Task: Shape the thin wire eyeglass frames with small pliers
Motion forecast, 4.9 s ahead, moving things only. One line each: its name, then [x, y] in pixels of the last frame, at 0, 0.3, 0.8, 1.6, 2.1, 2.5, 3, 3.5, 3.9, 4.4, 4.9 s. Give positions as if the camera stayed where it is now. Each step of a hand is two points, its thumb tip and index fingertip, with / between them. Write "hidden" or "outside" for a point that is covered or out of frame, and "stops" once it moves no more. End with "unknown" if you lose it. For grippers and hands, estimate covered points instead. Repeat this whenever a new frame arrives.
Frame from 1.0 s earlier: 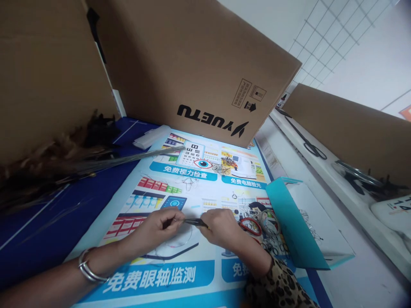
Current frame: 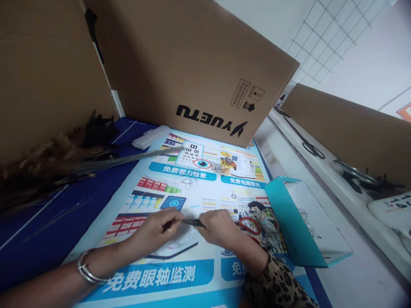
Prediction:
small black pliers: [197, 222] [197, 222] [198, 220] [199, 218] [199, 219] [200, 219] [196, 221] [189, 227] [190, 221] [195, 215] [191, 218]
thin wire frame piece with dark tip: [180, 221] [180, 220] [181, 217] [181, 217] [182, 217] [183, 217] [176, 216] [172, 216] [173, 214] [171, 213] [167, 212]
left hand: [179, 221]/[181, 228] [180, 221]/[182, 226] [182, 217]/[183, 223] [179, 215]/[186, 215] [180, 215]/[187, 213] [182, 216]/[186, 218] [177, 210]/[183, 214] [175, 209]/[180, 213] [175, 208]/[180, 212] [171, 206]/[177, 206] [171, 204]/[178, 206]
right hand: [198, 227]/[204, 225] [196, 227]/[204, 225] [192, 228]/[202, 230] [189, 229]/[189, 230] [191, 228]/[192, 231] [191, 227]/[194, 231] [190, 227]/[196, 233] [183, 233]/[194, 237] [185, 228]/[196, 234] [192, 220]/[188, 208] [187, 222]/[186, 218]

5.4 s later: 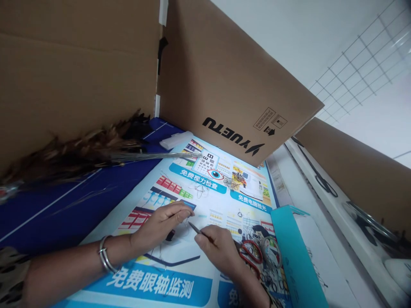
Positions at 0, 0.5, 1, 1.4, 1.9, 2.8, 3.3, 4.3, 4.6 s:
small black pliers: [197, 230] [191, 235] [193, 238] [192, 238] [192, 238] [191, 240] stops
thin wire frame piece with dark tip: [182, 219] [180, 223] [182, 226] [181, 225] [181, 225] [181, 228] stops
left hand: [188, 211]/[194, 216] [191, 213]/[195, 219] [192, 216]/[194, 222] [192, 217]/[193, 224] [190, 217]/[191, 225] [191, 221]/[188, 231] stops
right hand: [199, 235]/[207, 247] [193, 239]/[192, 255] [194, 242]/[190, 257] [194, 241]/[190, 257] [193, 241]/[190, 256] [191, 245]/[199, 262] [193, 246]/[200, 262] stops

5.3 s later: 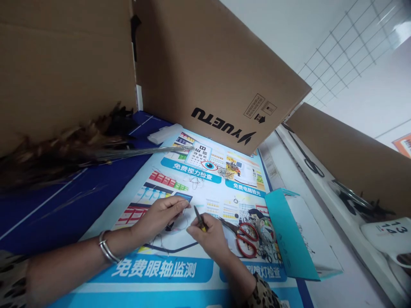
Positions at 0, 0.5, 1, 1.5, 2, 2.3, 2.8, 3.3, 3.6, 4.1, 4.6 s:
small black pliers: [200, 221] [205, 212] [210, 212] [214, 211] [213, 212] [211, 213] [200, 220] [179, 249] [176, 249] [199, 234] [185, 241]
thin wire frame piece with dark tip: [180, 215] [183, 215] [181, 213] [181, 213] [181, 216] [182, 217] [175, 212] [173, 212] [172, 213] stops
left hand: [187, 201]/[189, 208] [187, 200]/[193, 208] [186, 200]/[191, 209] [188, 202]/[191, 210] [190, 205]/[185, 215] [191, 209]/[187, 217] [184, 195]/[181, 206] [182, 194]/[181, 203] [183, 195]/[182, 204] [186, 198]/[182, 209] [187, 199]/[183, 211]
right hand: [189, 227]/[193, 228] [196, 219]/[195, 222] [199, 217]/[199, 220] [203, 215]/[203, 218] [202, 217]/[201, 220] [200, 218]/[200, 220] [196, 225]/[199, 226] [180, 257]/[192, 248] [178, 261]/[190, 253] [200, 243]/[210, 240] [185, 249]/[197, 244]

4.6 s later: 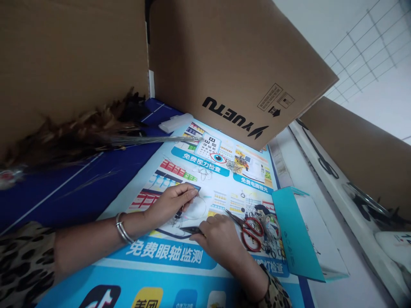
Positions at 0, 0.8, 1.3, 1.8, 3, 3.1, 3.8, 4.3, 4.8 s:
small black pliers: [193, 230] [198, 232] [217, 209] [217, 206] [216, 209] [216, 210] [220, 214] [220, 208] [216, 212]
thin wire frame piece with dark tip: [184, 204] [186, 205] [195, 206] [195, 203] [197, 204] [197, 205] [200, 209] [198, 206] [197, 206]
left hand: [197, 191]/[193, 202] [198, 192]/[193, 203] [199, 198]/[193, 210] [200, 197]/[200, 203] [200, 199]/[199, 204] [201, 201]/[199, 206] [201, 208]/[205, 212] [201, 201]/[199, 207] [202, 203]/[198, 211]
right hand: [193, 238]/[205, 234] [197, 239]/[211, 236] [218, 214]/[227, 220] [217, 212]/[224, 216] [217, 215]/[223, 217] [218, 215]/[224, 219] [222, 219]/[229, 226] [220, 213]/[226, 219] [215, 218]/[220, 219]

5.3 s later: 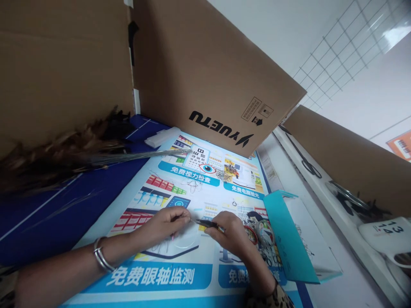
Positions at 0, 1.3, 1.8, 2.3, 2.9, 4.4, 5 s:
small black pliers: [207, 223] [204, 225] [204, 223] [202, 227] [202, 226] [201, 228] [201, 231]
left hand: [191, 217]/[188, 226] [192, 225]/[188, 234] [190, 224]/[187, 230] [189, 228]/[187, 233] [190, 226]/[185, 232] [190, 226]/[183, 234] [188, 231]/[183, 237]
right hand: [207, 229]/[213, 230] [200, 230]/[210, 234] [200, 229]/[209, 233] [198, 234]/[205, 232] [202, 233]/[213, 231] [200, 235]/[211, 232] [199, 238]/[212, 234]

